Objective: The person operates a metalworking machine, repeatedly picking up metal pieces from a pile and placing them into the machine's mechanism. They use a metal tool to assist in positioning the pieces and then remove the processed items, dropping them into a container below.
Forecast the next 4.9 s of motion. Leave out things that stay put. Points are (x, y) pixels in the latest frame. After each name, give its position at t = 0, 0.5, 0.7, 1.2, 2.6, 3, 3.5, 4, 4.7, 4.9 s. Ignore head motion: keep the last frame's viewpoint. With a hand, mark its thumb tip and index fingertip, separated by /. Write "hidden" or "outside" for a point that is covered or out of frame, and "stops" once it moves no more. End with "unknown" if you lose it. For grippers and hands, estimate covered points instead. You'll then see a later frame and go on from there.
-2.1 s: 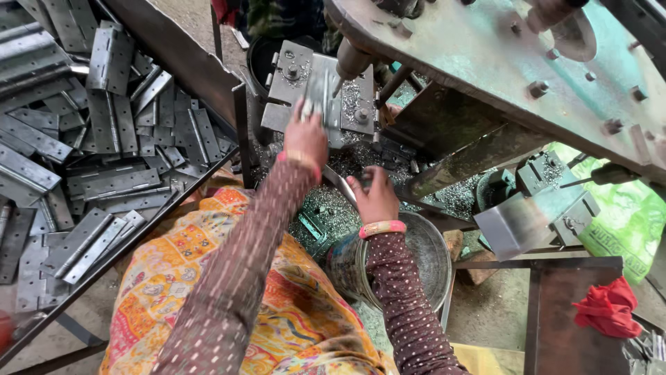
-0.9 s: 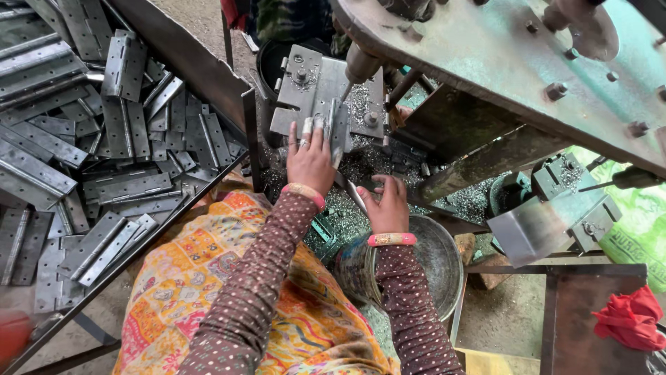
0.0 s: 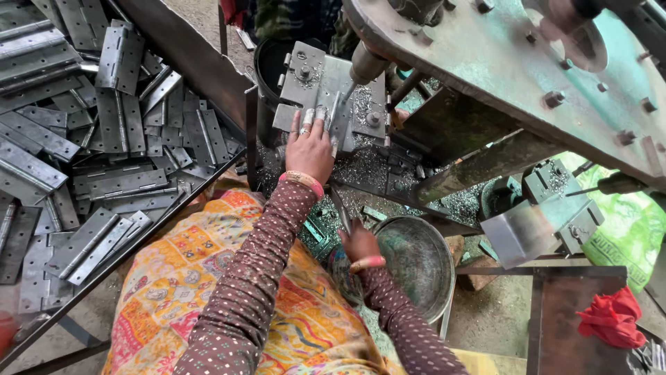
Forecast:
metal lever handle: (342, 214) (346, 203) (344, 210) (341, 210) (357, 185) (362, 184) (362, 184) (354, 187) (346, 191) (337, 209)
steel hinge: (330, 109) (330, 103) (334, 95) (334, 82) (331, 70) stops
steel hinge: (88, 246) (88, 246) (88, 246) (88, 246) (91, 236) (107, 242) (123, 227) (302, 128) (318, 119) (316, 116)
left hand: (327, 143)/(320, 135) (334, 123)/(321, 109) (331, 136)/(325, 123) (330, 123)/(324, 116) (88, 232)/(79, 221) (110, 230)/(105, 224) (168, 201)/(161, 182) (321, 136)/(316, 112) (324, 133)/(315, 122) (318, 132)/(314, 123)
right hand: (338, 230)/(352, 224) (344, 225)/(358, 221) (340, 228)/(354, 227) (335, 226)/(350, 224) (354, 203)/(371, 202) (359, 202)/(376, 201) (359, 203)/(378, 197) (347, 204)/(368, 200) (339, 208)/(361, 204) (333, 229)/(349, 229)

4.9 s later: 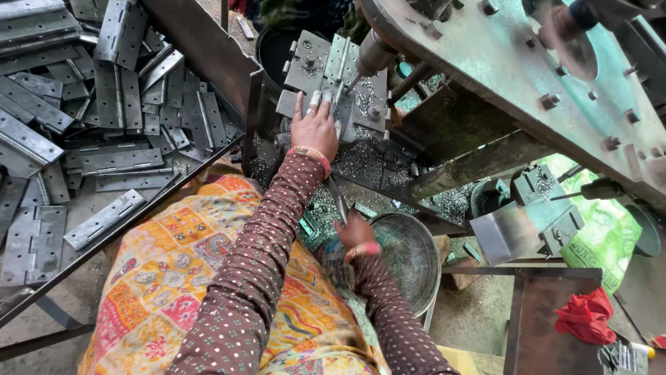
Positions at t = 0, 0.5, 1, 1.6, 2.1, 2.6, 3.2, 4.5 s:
metal lever handle: (339, 203) (352, 186) (350, 186) (348, 192) (343, 202) (340, 207) (347, 198) (350, 191)
steel hinge: (333, 107) (337, 106) (335, 106) (338, 107) (336, 107) (339, 95) (347, 92) (335, 118)
left hand: (330, 124)/(326, 116) (339, 120)/(330, 106) (337, 121)/(328, 108) (335, 129)/(327, 117) (339, 131)/(326, 122) (337, 122)/(328, 111) (337, 128)/(330, 120) (331, 165)/(324, 159)
right hand: (334, 222)/(348, 223) (346, 202)/(364, 200) (345, 206)/(365, 201) (342, 212)/(361, 209) (336, 218)/(351, 218) (331, 226)/(347, 229) (342, 221)/(357, 219) (362, 181)/(379, 178)

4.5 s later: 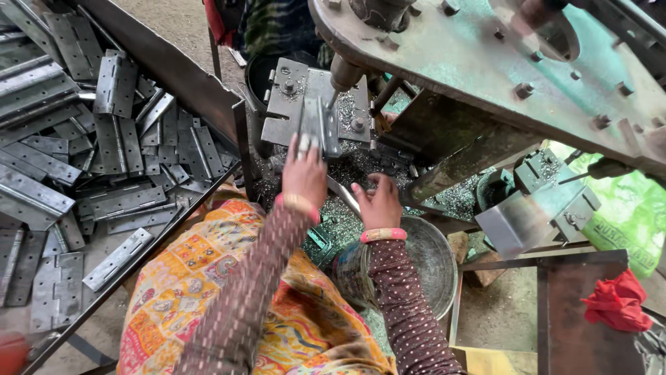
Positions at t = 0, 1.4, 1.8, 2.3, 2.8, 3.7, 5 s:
metal lever handle: (344, 195) (339, 214) (345, 198) (344, 200) (343, 206) (349, 191) (341, 200)
steel hinge: (318, 127) (320, 123) (319, 117) (321, 104) (322, 93) (320, 78) (320, 78)
left hand: (323, 172)/(316, 167) (322, 149)/(314, 140) (317, 144)/(311, 138) (319, 134)/(313, 125) (319, 134)/(315, 125) (135, 206)/(103, 197) (8, 266)/outside
right hand: (354, 183)/(372, 178) (332, 238)/(352, 221) (345, 223)/(362, 213) (342, 223)/(360, 218) (342, 231)/(359, 224) (347, 208)/(367, 207) (337, 216)/(353, 218)

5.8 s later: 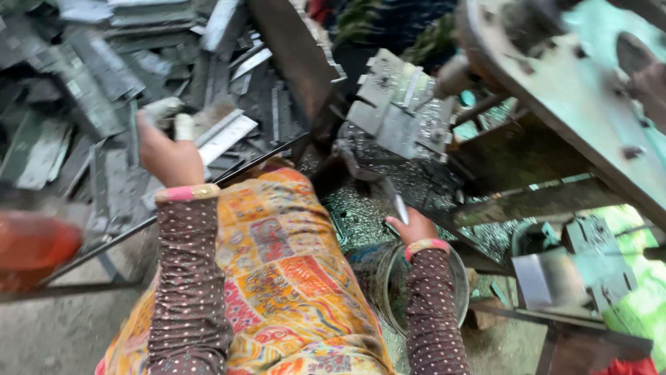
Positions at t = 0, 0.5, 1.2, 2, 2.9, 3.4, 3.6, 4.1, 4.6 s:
metal lever handle: (399, 205) (395, 202) (393, 201) (402, 190) (391, 210) (396, 200) (380, 215) (381, 220) (400, 200)
steel hinge: (140, 127) (379, 112) (412, 85) (400, 127) (409, 102) (413, 91) (415, 90) (417, 85) (396, 140)
left hand: (185, 113)/(164, 105) (374, 123)/(360, 93) (384, 126)/(390, 115) (400, 150)/(393, 135) (413, 128)/(399, 114) (407, 116)/(400, 112) (403, 126)/(396, 122) (401, 112)/(393, 115) (388, 172)/(384, 162)
right hand: (389, 217)/(403, 212) (385, 215)/(403, 218) (383, 217)/(401, 221) (393, 205)/(412, 208) (384, 225)/(398, 225) (387, 218)/(403, 220) (371, 228)/(386, 231) (374, 232)/(388, 234) (412, 190)/(431, 189)

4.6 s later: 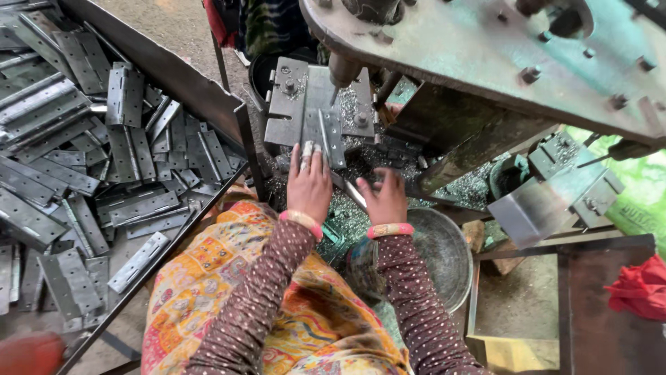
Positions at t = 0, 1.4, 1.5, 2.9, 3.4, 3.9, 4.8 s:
metal lever handle: (352, 192) (357, 188) (356, 189) (348, 203) (348, 187) (350, 193) (347, 211)
steel hinge: (323, 138) (325, 111) (324, 110) (326, 118) (320, 105) (323, 102) (327, 87)
left hand: (327, 171)/(321, 162) (325, 132)/(318, 117) (323, 132)/(317, 119) (324, 145)/(319, 144) (321, 134)/(318, 133) (321, 133)/(311, 125) (325, 126)/(319, 124)
right hand: (357, 178)/(377, 169) (363, 177)/(380, 170) (360, 184)/(378, 175) (346, 224)/(359, 220) (348, 209)/(364, 200) (348, 216)/(365, 207) (343, 225)/(356, 222)

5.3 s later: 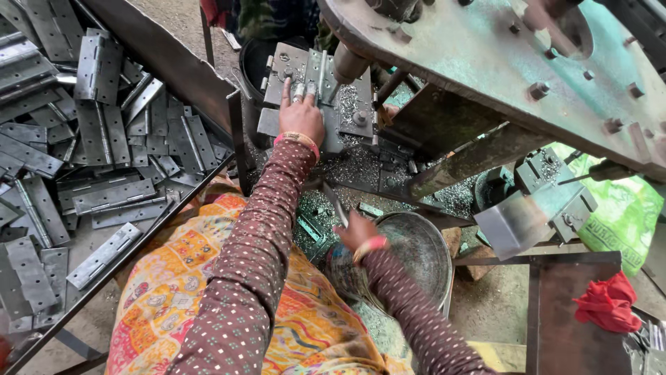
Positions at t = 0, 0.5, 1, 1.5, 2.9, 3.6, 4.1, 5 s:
metal lever handle: (338, 207) (348, 196) (350, 190) (353, 192) (340, 204) (342, 203) (341, 202) (344, 189)
steel hinge: (23, 276) (23, 276) outside (91, 194) (325, 111) (324, 94) (326, 86) (321, 84)
left hand: (322, 111)/(312, 118) (288, 146)/(284, 141) (8, 287)/outside (107, 198)/(60, 210) (325, 136)/(317, 129) (327, 124)/(316, 117) (326, 124)/(318, 117) (323, 129)/(321, 126)
right hand: (333, 228)/(349, 225) (342, 211)/(357, 208) (348, 207)/(367, 210) (347, 207)/(364, 205) (339, 225)/(351, 221) (339, 222)/(354, 218) (336, 221)/(350, 217) (341, 206)/(356, 202)

